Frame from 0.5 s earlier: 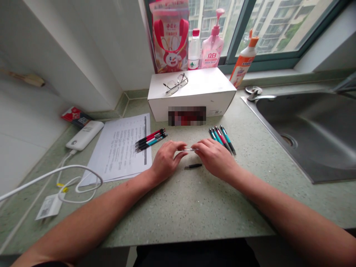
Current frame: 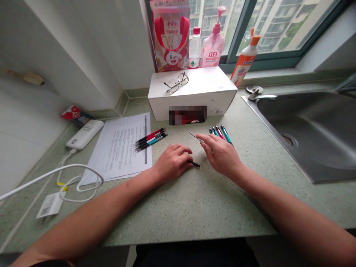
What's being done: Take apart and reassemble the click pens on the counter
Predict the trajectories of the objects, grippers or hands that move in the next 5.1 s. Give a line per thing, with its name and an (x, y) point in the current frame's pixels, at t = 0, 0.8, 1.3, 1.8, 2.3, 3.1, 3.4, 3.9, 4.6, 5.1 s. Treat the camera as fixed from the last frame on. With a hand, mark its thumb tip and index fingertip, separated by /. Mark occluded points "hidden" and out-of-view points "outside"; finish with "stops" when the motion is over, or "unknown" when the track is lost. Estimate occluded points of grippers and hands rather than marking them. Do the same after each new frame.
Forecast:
white click pen barrel: (201, 140) (197, 141) (197, 142) (194, 149) (193, 151) (193, 149) (194, 148) (194, 148) stops
black pen grip section: (194, 164) (179, 141) (179, 141) (185, 148) (185, 150) (185, 149) (185, 147) (186, 147) stops
left hand: (193, 164)/(192, 161) (177, 143)/(178, 140) (176, 143)/(178, 140) (184, 149)/(186, 148) (186, 151)/(186, 150) (186, 152)/(185, 149) (185, 150)/(184, 146) (183, 148)/(184, 146) (183, 148)/(183, 147) (185, 150)/(186, 151)
right hand: (203, 144)/(195, 136) (208, 145)/(195, 140) (209, 146)/(195, 142) (197, 151)/(191, 149) (196, 152)/(192, 150) (196, 151)/(193, 151) (196, 149)/(194, 150) (196, 149)/(195, 149) (196, 149)/(194, 150) (196, 151)/(194, 152)

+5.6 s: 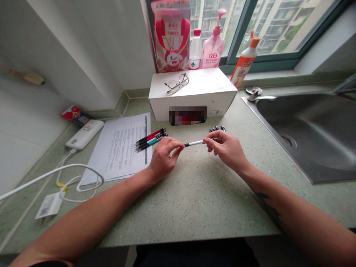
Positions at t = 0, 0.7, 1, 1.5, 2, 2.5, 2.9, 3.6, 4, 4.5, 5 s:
white click pen barrel: (197, 142) (199, 142) (201, 140) (214, 134) (230, 135) hidden hidden (230, 136) stops
black pen grip section: (185, 145) (187, 150) (188, 150) (208, 148) hidden hidden hidden (237, 149) stops
teal click pen barrel: (155, 140) (155, 140) (155, 140) (155, 140) (155, 140) hidden hidden (178, 148) (188, 153) (195, 142) (194, 147)
black pen grip section: (143, 148) (143, 148) (143, 148) (143, 148) (143, 148) (143, 148) hidden hidden hidden (180, 144) (182, 145)
left hand: (182, 148)/(184, 149) (185, 155)/(189, 156) (185, 154)/(189, 155) (189, 158)/(193, 152) (185, 154)/(190, 150) (173, 143)/(175, 135) (162, 139)/(166, 132) (182, 149)/(183, 145) (189, 157)/(189, 153) (181, 145)/(181, 144) (181, 147)/(184, 145)
right hand: (202, 140)/(205, 141) (203, 139)/(202, 125) (201, 142)/(204, 122) (209, 133)/(206, 133) (229, 135)/(231, 133) (215, 140)/(219, 128) (217, 139)/(218, 130) (194, 156)/(190, 149) (191, 155)/(190, 154) (208, 135)/(208, 147) (199, 146)/(198, 152)

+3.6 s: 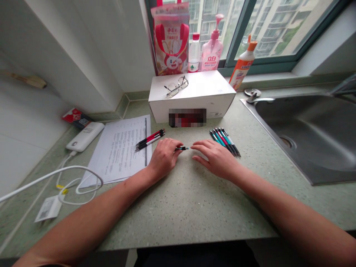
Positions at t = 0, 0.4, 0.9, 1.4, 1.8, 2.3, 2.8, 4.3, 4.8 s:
teal click pen barrel: (177, 149) (187, 154) (194, 143) (193, 148) (193, 149) (194, 149) (193, 150) (199, 146) (201, 146)
left hand: (181, 150)/(182, 147) (188, 158)/(189, 154) (180, 146)/(181, 145) (181, 148)/(183, 146) (181, 149)/(183, 147) (182, 150)/(184, 148) (183, 150)/(184, 148) (179, 148)/(180, 147) (178, 148)/(179, 147)
right hand: (193, 157)/(189, 150) (190, 156)/(190, 156) (207, 136)/(207, 148) (198, 147)/(197, 153) (196, 151)/(195, 155) (196, 151)/(196, 152) (195, 152)/(193, 151) (205, 145)/(199, 146) (207, 146)/(200, 146)

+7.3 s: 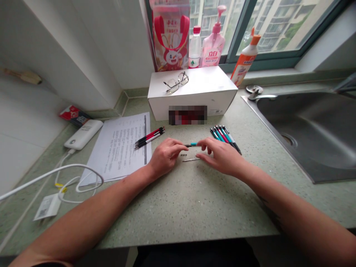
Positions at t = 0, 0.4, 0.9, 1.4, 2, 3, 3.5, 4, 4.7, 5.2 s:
black pen grip section: (186, 145) (190, 151) (193, 152) (190, 151) (190, 151) (195, 156) (195, 152) stops
left hand: (181, 150)/(188, 151) (187, 154)/(189, 151) (186, 152)/(188, 151) (187, 152)/(187, 151) (187, 153)/(188, 152) (182, 149)/(184, 148) (187, 153)/(189, 153) stops
right hand: (197, 155)/(197, 148) (195, 152)/(197, 156) (192, 154)/(194, 151) (192, 153)/(193, 154) (193, 152)/(190, 152) (195, 157)/(190, 156) (194, 154)/(192, 152) (193, 154)/(193, 153) (194, 154)/(193, 155) (192, 156)/(191, 152)

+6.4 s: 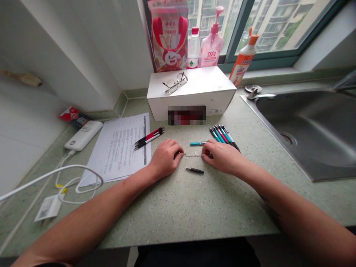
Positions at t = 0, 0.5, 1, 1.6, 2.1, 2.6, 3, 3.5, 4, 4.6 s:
teal click pen barrel: (198, 144) (198, 144) (198, 144) (198, 144) (196, 144) (193, 148) (193, 148) (203, 144) (205, 138) (205, 138)
thin white ink refill: (194, 156) (192, 156) (192, 155) (193, 157) (194, 157) (194, 157) (194, 157) (197, 160) (189, 140) (192, 131)
small metal pen spring: (184, 154) (185, 155) (187, 155) (186, 156) (185, 157) (185, 157) (185, 157) hidden hidden (186, 127)
small white plastic click piece: (196, 153) hidden hidden hidden hidden (184, 147) hidden hidden hidden hidden
left hand: (183, 153)/(182, 154) (185, 154)/(184, 156) (185, 154)/(184, 154) (189, 156)/(189, 152) (187, 153)/(187, 154) (182, 149)/(183, 148) (186, 150)/(185, 149) (187, 157)/(185, 158) (176, 144)/(177, 144) (194, 166)/(192, 154)
right hand: (205, 154)/(206, 157) (199, 154)/(199, 156) (197, 152)/(193, 151) (194, 153)/(194, 153) (195, 147)/(193, 145) (194, 147)/(193, 147) (192, 150)/(191, 149) (202, 143)/(197, 141) (208, 139)/(203, 138) (206, 140)/(198, 133)

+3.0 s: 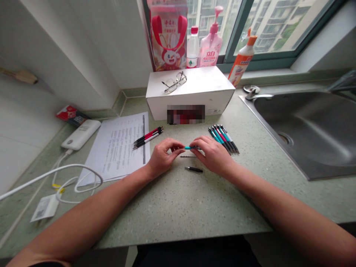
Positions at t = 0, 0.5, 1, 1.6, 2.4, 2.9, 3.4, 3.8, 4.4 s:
teal click pen barrel: (192, 148) (202, 143) (204, 138) (204, 137) (201, 139) (197, 150) (199, 151) (191, 151) (194, 150)
black pen grip section: (194, 169) (194, 169) (194, 169) (194, 169) (177, 139) (187, 149) stops
thin white ink refill: (192, 156) (196, 160) (188, 140) (191, 131) (192, 138) hidden hidden hidden hidden
small metal pen spring: (184, 156) hidden hidden (185, 127) (186, 138) hidden hidden hidden hidden
left hand: (185, 150)/(184, 148) (186, 157)/(184, 157) (175, 143)/(176, 144) (193, 165)/(190, 153) (174, 141)/(175, 138) (183, 148)/(184, 148) (183, 151)/(184, 153) (183, 151)/(184, 155) (184, 151)/(183, 143)
right hand: (191, 149)/(190, 149) (201, 143)/(196, 141) (206, 139)/(202, 137) (205, 140)/(197, 133) (204, 141)/(198, 138) (193, 151)/(192, 150) (192, 152)/(192, 149) (191, 153)/(191, 151) (192, 152)/(192, 152)

